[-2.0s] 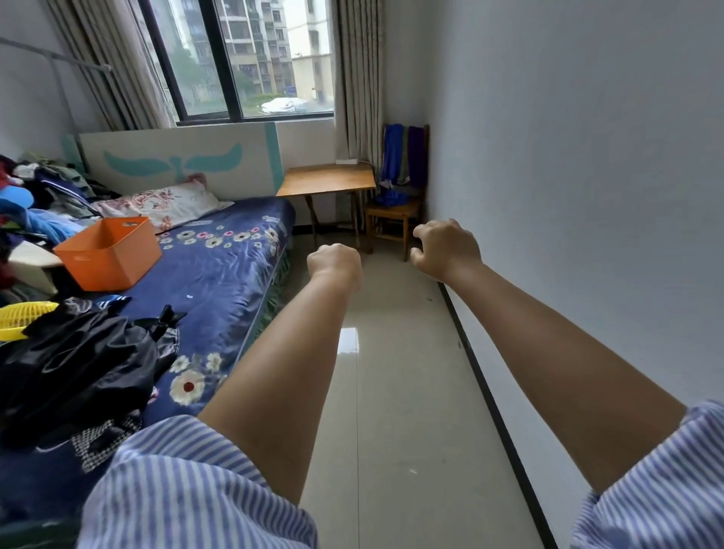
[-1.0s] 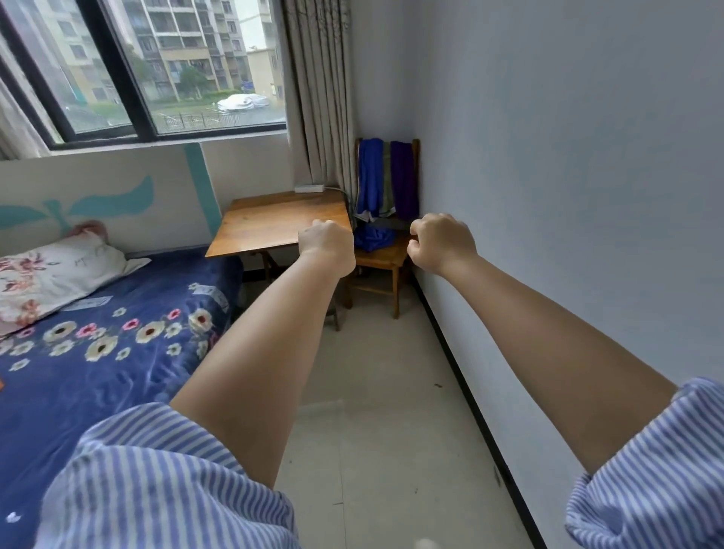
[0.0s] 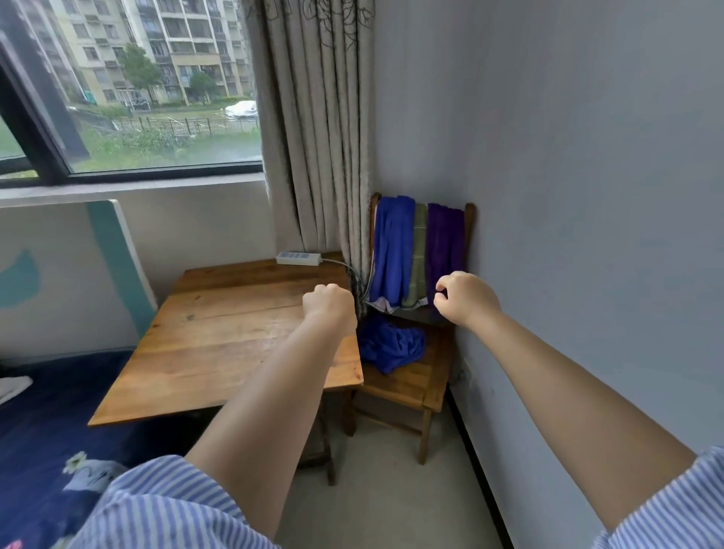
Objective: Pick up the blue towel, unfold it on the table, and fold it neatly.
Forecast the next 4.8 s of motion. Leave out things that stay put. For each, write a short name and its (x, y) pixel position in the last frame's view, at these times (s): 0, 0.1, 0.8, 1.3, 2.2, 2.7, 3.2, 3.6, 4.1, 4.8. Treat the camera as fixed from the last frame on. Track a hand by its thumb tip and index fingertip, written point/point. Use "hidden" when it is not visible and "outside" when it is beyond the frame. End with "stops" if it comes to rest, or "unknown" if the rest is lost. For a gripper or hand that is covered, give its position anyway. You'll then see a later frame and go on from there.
blue towel with white tag: (393, 249) (393, 249) (393, 249) (395, 243) (387, 197) (295, 255) (215, 340) (220, 347) (192, 240) (211, 324)
left hand: (340, 310)/(339, 305) (347, 291)/(346, 288) (378, 224)/(376, 226) (378, 210)/(376, 218) (357, 171)/(360, 172) (242, 217)/(247, 219) (139, 331)/(144, 331) (147, 325)/(155, 326) (143, 214)/(148, 212) (147, 345)/(143, 350)
right hand: (441, 289)/(438, 285) (442, 272)/(440, 269) (428, 210)/(428, 214) (400, 202)/(408, 200) (405, 152)/(405, 157) (310, 188)/(306, 191) (258, 288)/(249, 290) (255, 290)/(255, 295) (211, 193)/(208, 194) (258, 332)/(257, 332)

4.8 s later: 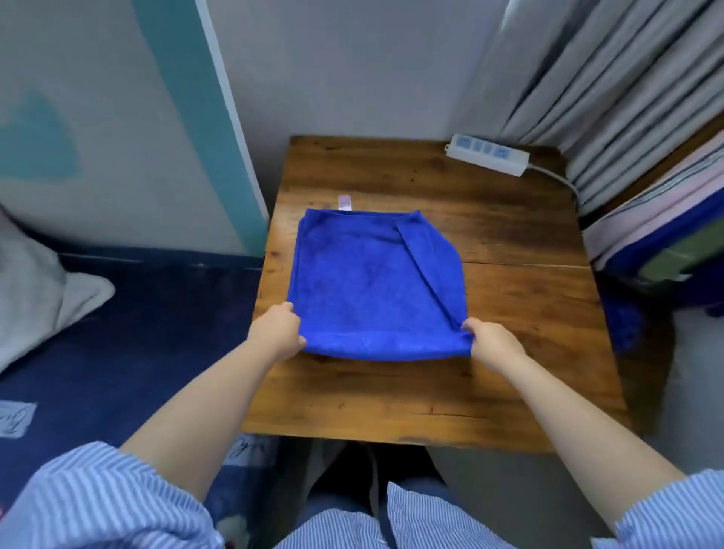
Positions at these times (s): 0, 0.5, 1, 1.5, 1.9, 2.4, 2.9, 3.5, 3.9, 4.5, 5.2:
blue towel with white tag: (379, 285) (372, 310) (374, 310) (376, 309) (379, 301) (376, 301) (375, 304) (376, 297) (376, 301) (386, 250) (377, 240)
left hand: (300, 330)/(290, 331) (294, 369)/(286, 374) (310, 255)/(307, 257) (314, 226)/(320, 225) (327, 222)/(326, 223) (323, 228)/(322, 233) (307, 225)/(308, 229) (307, 208)/(299, 216) (290, 208)/(294, 211) (286, 128)/(276, 141) (239, 91)/(233, 112)
right hand: (479, 340)/(464, 326) (469, 368)/(462, 367) (417, 263)/(414, 265) (395, 236)/(401, 242) (443, 238)/(444, 231) (412, 236)/(405, 239) (442, 239)/(440, 243) (453, 233)/(463, 228) (462, 235)/(464, 227) (526, 153)/(506, 150) (572, 128)/(547, 118)

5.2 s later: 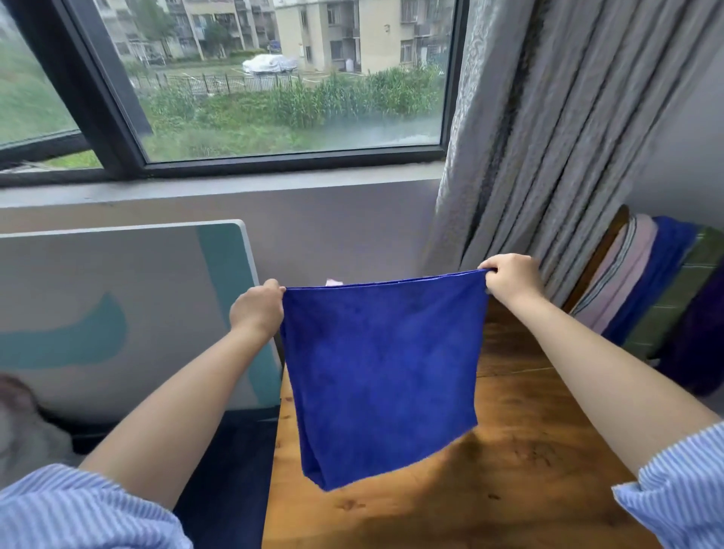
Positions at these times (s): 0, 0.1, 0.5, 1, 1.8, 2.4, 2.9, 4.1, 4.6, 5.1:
blue towel with white tag: (382, 371) (390, 385) (377, 313) (388, 351) (399, 441) (402, 438) (402, 438) (400, 440) (401, 443) (402, 467)
left hand: (274, 284)/(268, 296) (278, 293)/(271, 306) (270, 276)/(273, 272) (302, 374)/(310, 376) (317, 537)/(311, 532) (324, 378)/(316, 386) (320, 360)/(317, 362) (330, 367)/(325, 352) (323, 362)/(327, 356) (312, 419)/(313, 414)
right hand: (495, 275)/(478, 270) (492, 285)/(474, 280) (475, 254)/(466, 250) (495, 375)/(488, 374) outside (441, 379)/(450, 389) (429, 361)/(432, 361) (448, 358)/(456, 336) (454, 356)/(449, 359) (488, 416)/(482, 416)

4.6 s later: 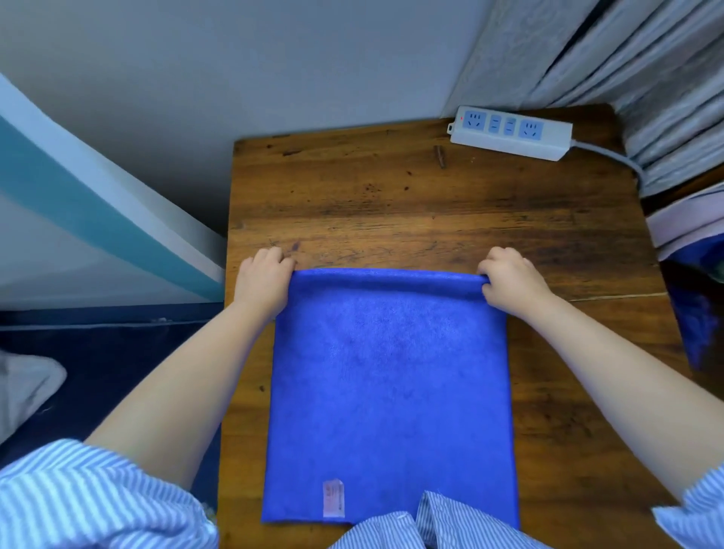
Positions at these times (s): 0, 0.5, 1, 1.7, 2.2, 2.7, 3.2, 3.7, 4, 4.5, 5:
blue towel with white tag: (391, 391) (389, 454) (385, 482) (386, 453) (385, 452) (385, 452) (385, 452) (385, 452) (385, 446) (418, 463) (495, 434)
left hand: (279, 277)/(287, 263) (255, 396)/(259, 378) (239, 526)/(239, 516) (259, 521)/(265, 501) (338, 446)/(339, 417) (311, 411)/(300, 377) (343, 477)/(323, 433) (356, 488)/(339, 443) (425, 445)/(432, 402) (494, 407)/(512, 387) (546, 327)/(559, 324)
right hand: (490, 275)/(479, 274) (534, 412)/(522, 403) outside outside (402, 453)/(395, 419) (427, 415)/(437, 377) (433, 475)/(454, 435) (483, 503)/(519, 478) (495, 517)/(521, 513) (508, 517)/(520, 524) (640, 413)/(631, 400)

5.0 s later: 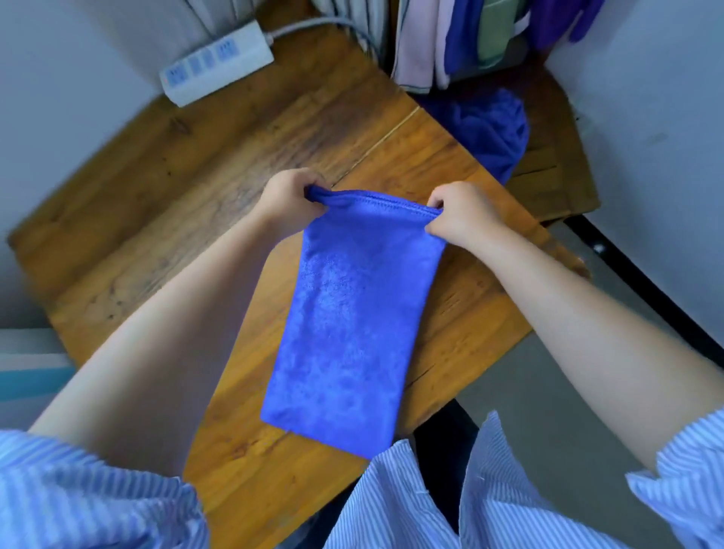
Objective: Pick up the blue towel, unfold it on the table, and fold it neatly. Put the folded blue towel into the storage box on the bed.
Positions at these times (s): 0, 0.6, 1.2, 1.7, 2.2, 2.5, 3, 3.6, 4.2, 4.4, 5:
blue towel with white tag: (353, 319) (337, 375) (336, 377) (320, 391) (334, 379) (340, 370) (346, 372) outside outside outside hidden
left hand: (313, 205)/(327, 194) (255, 357)/(259, 350) (261, 411)/(266, 400) (263, 409)/(260, 395) (276, 397)/(270, 396) (275, 397)/(271, 398) (297, 403)/(283, 405) outside outside outside unknown
right hand: (435, 218)/(427, 213) (404, 403)/(410, 386) (413, 437)/(394, 445) (411, 420)/(387, 421) (280, 313)/(274, 301) (291, 305)/(299, 289) (311, 317)/(303, 299) outside outside outside unknown

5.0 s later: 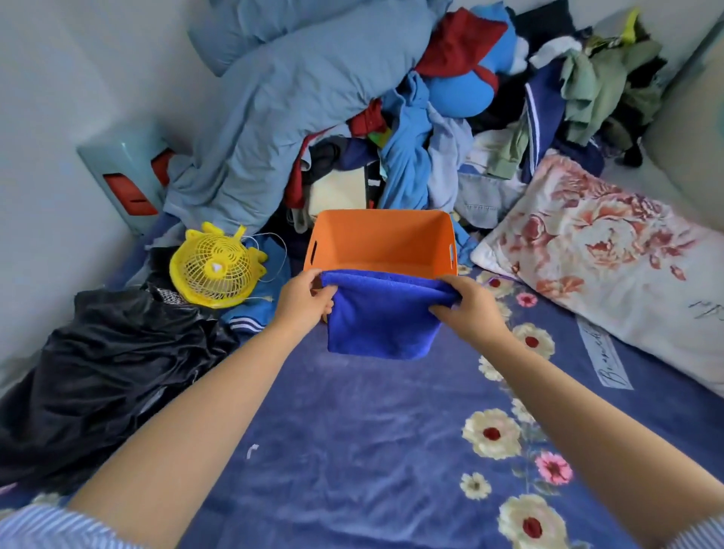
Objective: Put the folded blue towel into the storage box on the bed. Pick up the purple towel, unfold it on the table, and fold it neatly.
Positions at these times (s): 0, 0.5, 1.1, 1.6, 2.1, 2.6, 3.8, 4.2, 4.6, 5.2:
blue towel with white tag: (385, 312) (357, 200) (359, 277) (356, 271) (352, 272) (352, 272) (352, 272) hidden hidden hidden
left hand: (329, 286)/(331, 276) (321, 210)/(328, 200) (335, 271)/(331, 272) (337, 265)/(331, 262) (347, 283)/(339, 271) (341, 261)/(341, 254) outside unknown
right hand: (437, 306)/(433, 285) (400, 214)/(396, 200) (386, 273)/(381, 275) (378, 270)/(389, 270) (365, 285)/(373, 273) (375, 259)/(379, 248) outside unknown

